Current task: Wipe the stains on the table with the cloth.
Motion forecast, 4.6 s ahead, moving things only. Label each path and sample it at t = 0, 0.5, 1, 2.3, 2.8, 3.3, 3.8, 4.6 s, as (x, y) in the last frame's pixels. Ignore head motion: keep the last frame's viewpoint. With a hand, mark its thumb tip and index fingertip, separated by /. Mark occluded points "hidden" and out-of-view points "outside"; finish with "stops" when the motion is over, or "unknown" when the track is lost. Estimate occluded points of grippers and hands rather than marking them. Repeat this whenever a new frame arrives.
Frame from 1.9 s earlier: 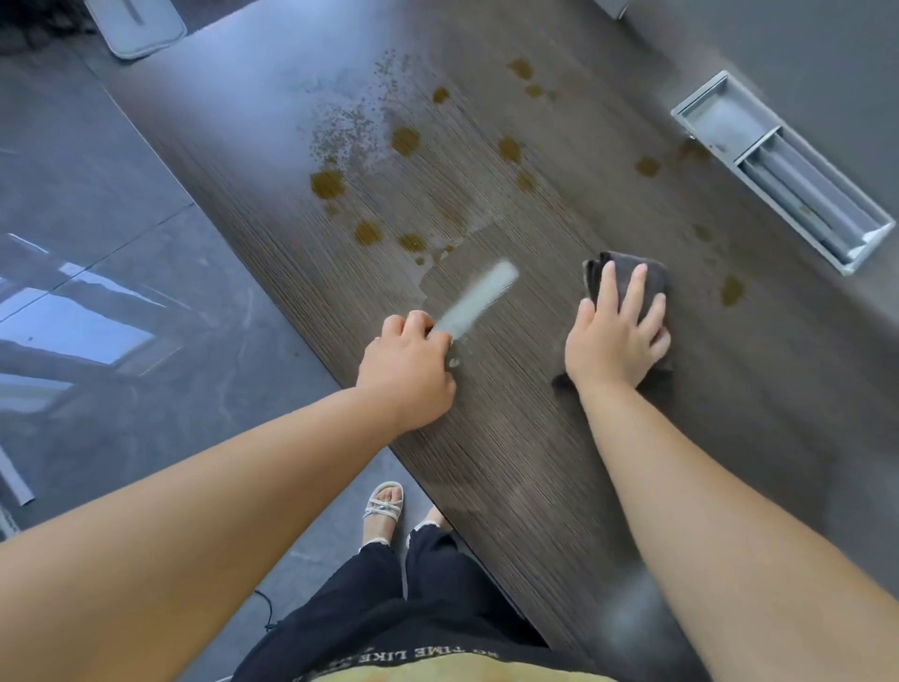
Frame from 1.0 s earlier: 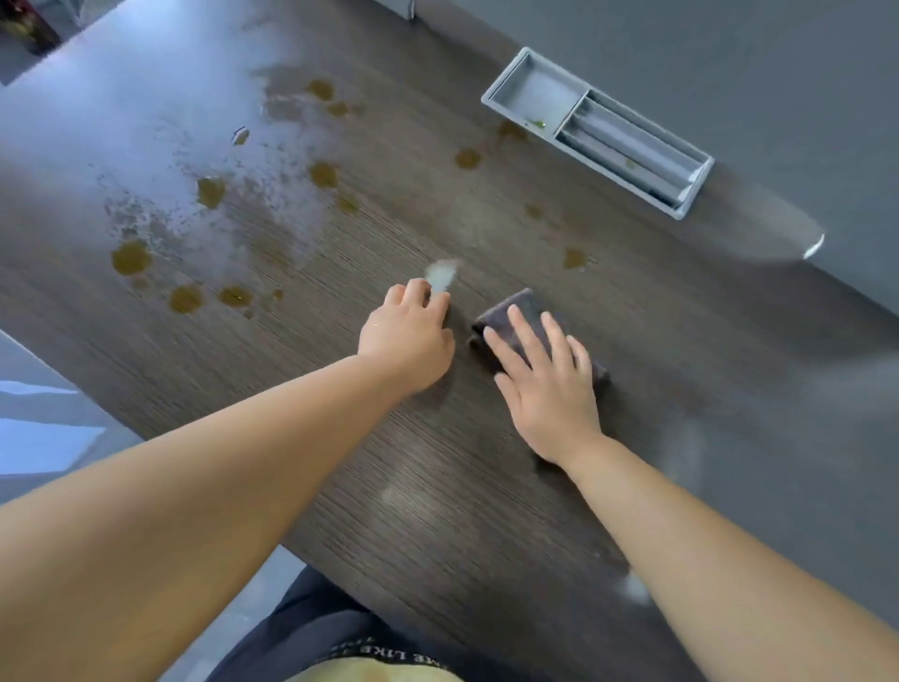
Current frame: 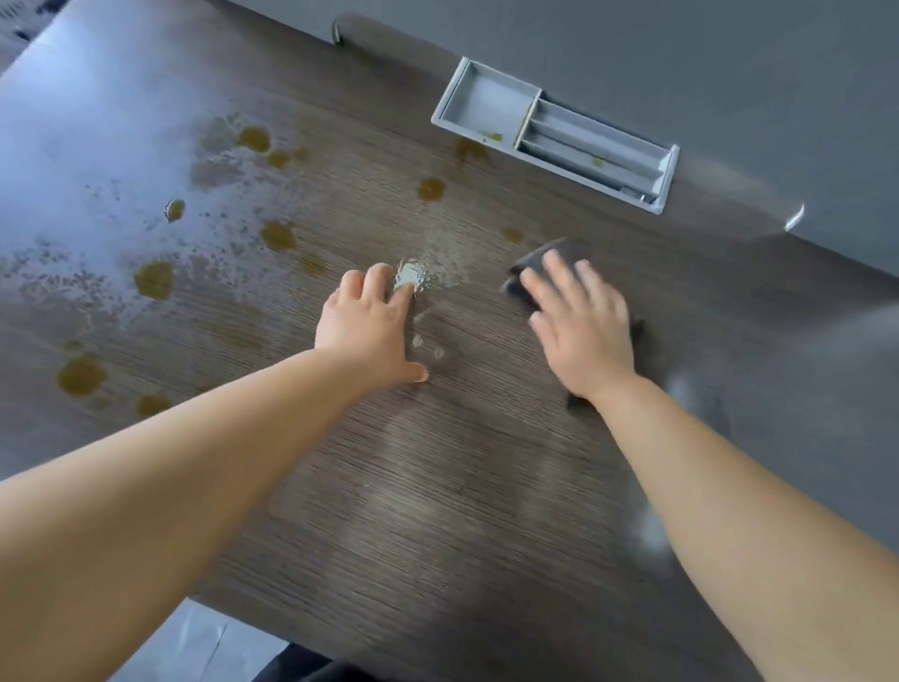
dark gray folded cloth: (567, 295) (592, 259) (544, 255) (509, 230) (448, 228) (426, 222) (432, 223) (453, 246)
right hand: (537, 311)/(529, 273) (559, 243)/(579, 207) (497, 249)/(516, 211) (462, 228)/(476, 188) (411, 250)/(414, 208) (399, 260)/(388, 223) (416, 256)/(397, 224) (431, 281)/(416, 241)

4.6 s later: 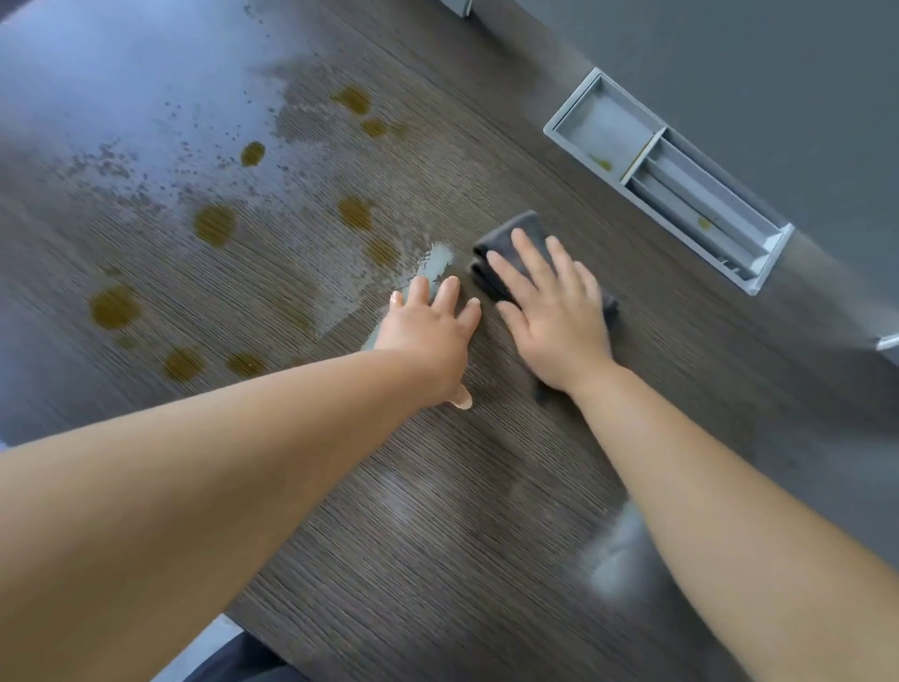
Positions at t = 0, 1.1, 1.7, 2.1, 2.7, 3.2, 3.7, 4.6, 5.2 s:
dark gray folded cloth: (534, 271) (434, 386) (308, 452) (241, 461) (322, 383) (303, 389) (211, 411) (192, 393) (232, 337)
left hand: (474, 396)/(477, 288) (288, 441)/(277, 370) (117, 466)/(116, 407) (138, 498)/(115, 402) (143, 493)/(112, 405) (117, 469)/(115, 398) (89, 427)/(54, 339) (110, 435)/(59, 331) (19, 392)/(54, 312)
right hand: (500, 302)/(495, 255) (372, 426)/(390, 357) (284, 496)/(257, 452) (212, 510)/(190, 462) (282, 398)/(289, 344) (246, 394)/(269, 337) (161, 445)/(172, 386) (166, 439)/(153, 392) (180, 363)/(188, 304)

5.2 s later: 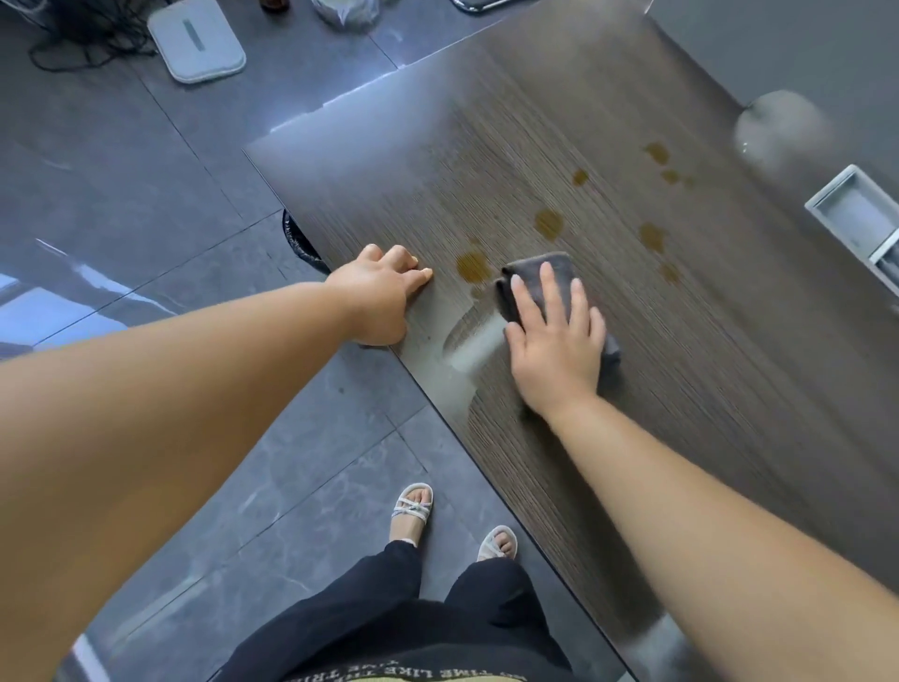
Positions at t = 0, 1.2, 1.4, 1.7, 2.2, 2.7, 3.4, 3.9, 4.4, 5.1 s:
dark gray folded cloth: (553, 309) (522, 282) (458, 337) (514, 249) (507, 260) (483, 311) (563, 241) (558, 239) (556, 282) (596, 242)
left hand: (401, 311)/(430, 260) (369, 287)/(387, 243) (368, 289)/(388, 247) (363, 285)/(382, 257) (365, 291)/(381, 252) (407, 307)/(388, 247) (487, 281)/(478, 236) (484, 294)/(474, 246) (482, 291)/(473, 247) (479, 287)/(468, 260)
right hand: (509, 320)/(519, 277) (487, 298)/(489, 259) (431, 372)/(421, 328) (475, 256)/(484, 216) (460, 274)/(473, 236) (453, 346)/(446, 305) (529, 257)/(526, 224) (524, 260)/(522, 224) (525, 303)/(520, 269) (564, 252)/(567, 217)

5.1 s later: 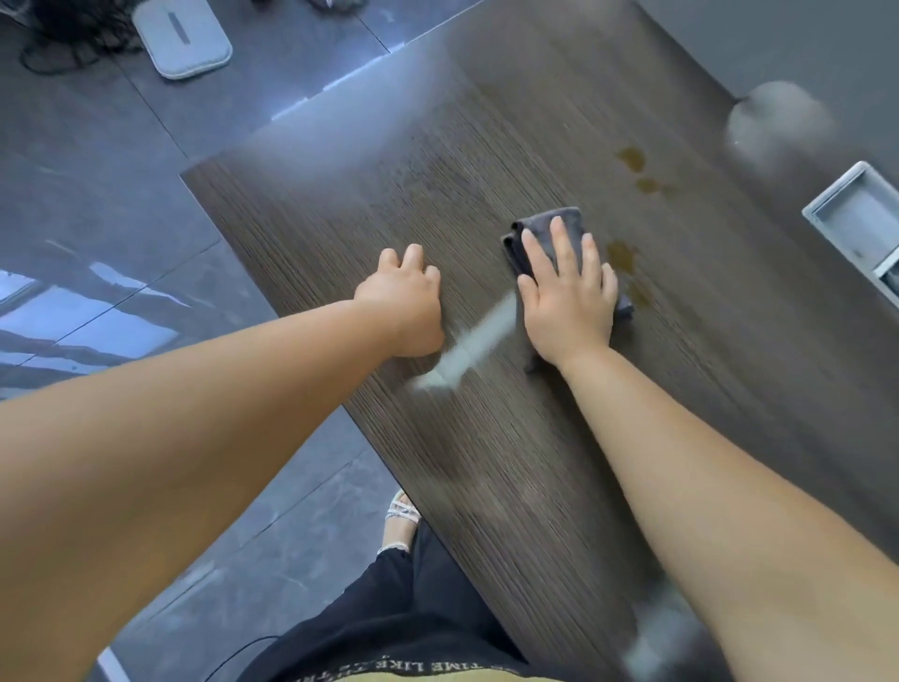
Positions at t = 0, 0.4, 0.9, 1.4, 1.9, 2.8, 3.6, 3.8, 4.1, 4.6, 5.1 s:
dark gray folded cloth: (559, 264) (582, 371) (618, 372) (615, 383) (606, 363) (616, 277) (642, 203) (707, 200) (614, 198) (643, 164) (666, 140)
left hand: (427, 320)/(419, 288) (515, 357)/(518, 268) (508, 379)/(520, 274) (509, 381)/(520, 274) (520, 278)/(521, 253) (517, 290)/(541, 189) (520, 287)/(545, 190) (519, 286)/(546, 188) stops
right hand: (524, 276)/(529, 236) (546, 395)/(547, 348) (583, 391)/(582, 346) (579, 410)/(572, 366) (572, 383)/(572, 341) (579, 298)/(580, 262) (600, 214)/(620, 182) (681, 181)/(708, 157) (578, 222)/(575, 192) (613, 188)/(609, 158) (633, 155)/(632, 123)

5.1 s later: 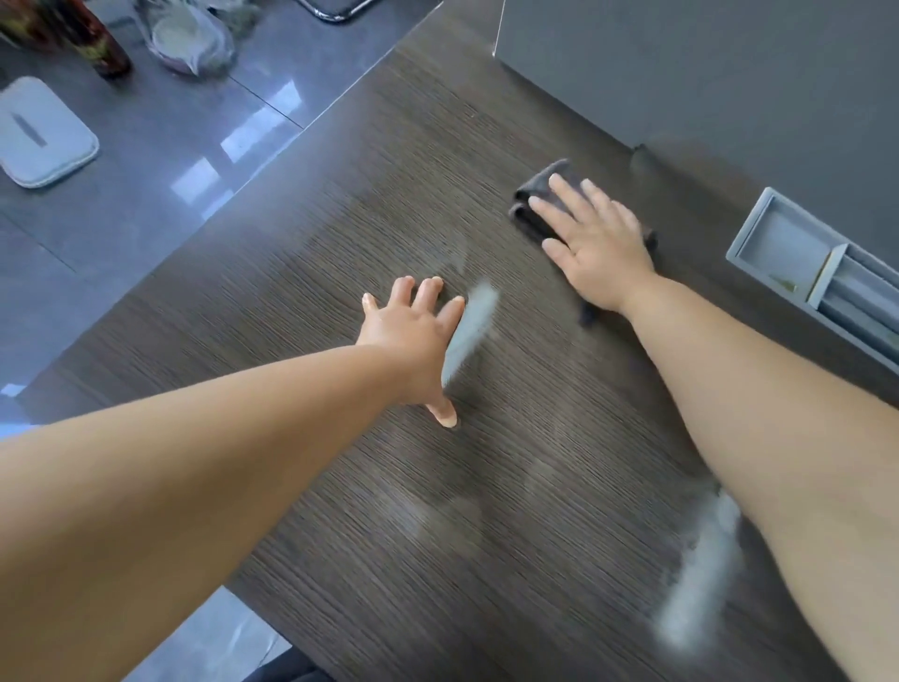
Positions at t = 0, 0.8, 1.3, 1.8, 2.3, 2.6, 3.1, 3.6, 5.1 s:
dark gray folded cloth: (573, 214) (426, 307) (456, 385) (557, 423) (712, 442) (661, 435) (725, 382) (751, 335) (793, 277)
left hand: (457, 424)/(460, 291) (346, 363)/(353, 326) (348, 385)/(352, 351) (406, 404)/(415, 356) (532, 440)/(546, 393) (595, 412)/(602, 354) (659, 356)/(638, 306) (695, 321)/(674, 283) (734, 289)/(754, 247)
right hand: (543, 237)/(533, 199) (405, 354)/(384, 316) (442, 427)/(418, 388) (525, 457)/(512, 411) (668, 444)/(681, 398) (613, 457)/(618, 408) (674, 399)/(680, 355) (701, 338)/(732, 293) (759, 264)/(791, 236)

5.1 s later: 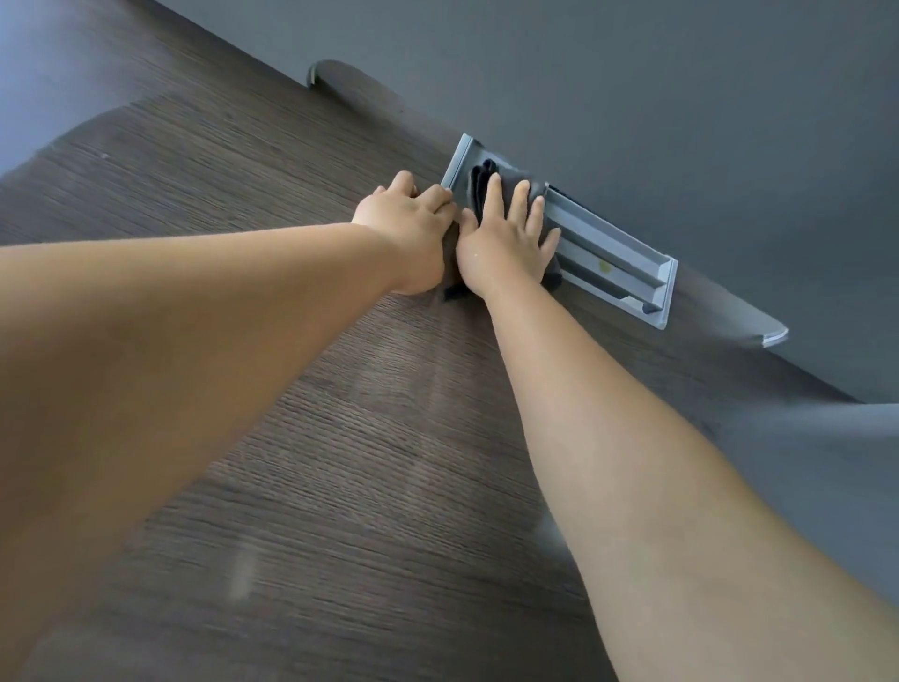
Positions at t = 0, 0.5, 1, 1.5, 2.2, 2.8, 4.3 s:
dark gray folded cloth: (506, 218) (504, 206) (503, 207) (499, 234) (514, 239) (494, 220) (507, 216)
right hand: (469, 208)/(498, 174) (473, 195)/(499, 162) (470, 199)/(496, 166) (467, 239)/(484, 196) (477, 240)/(490, 203) (452, 213)/(466, 182) (475, 214)/(493, 173)

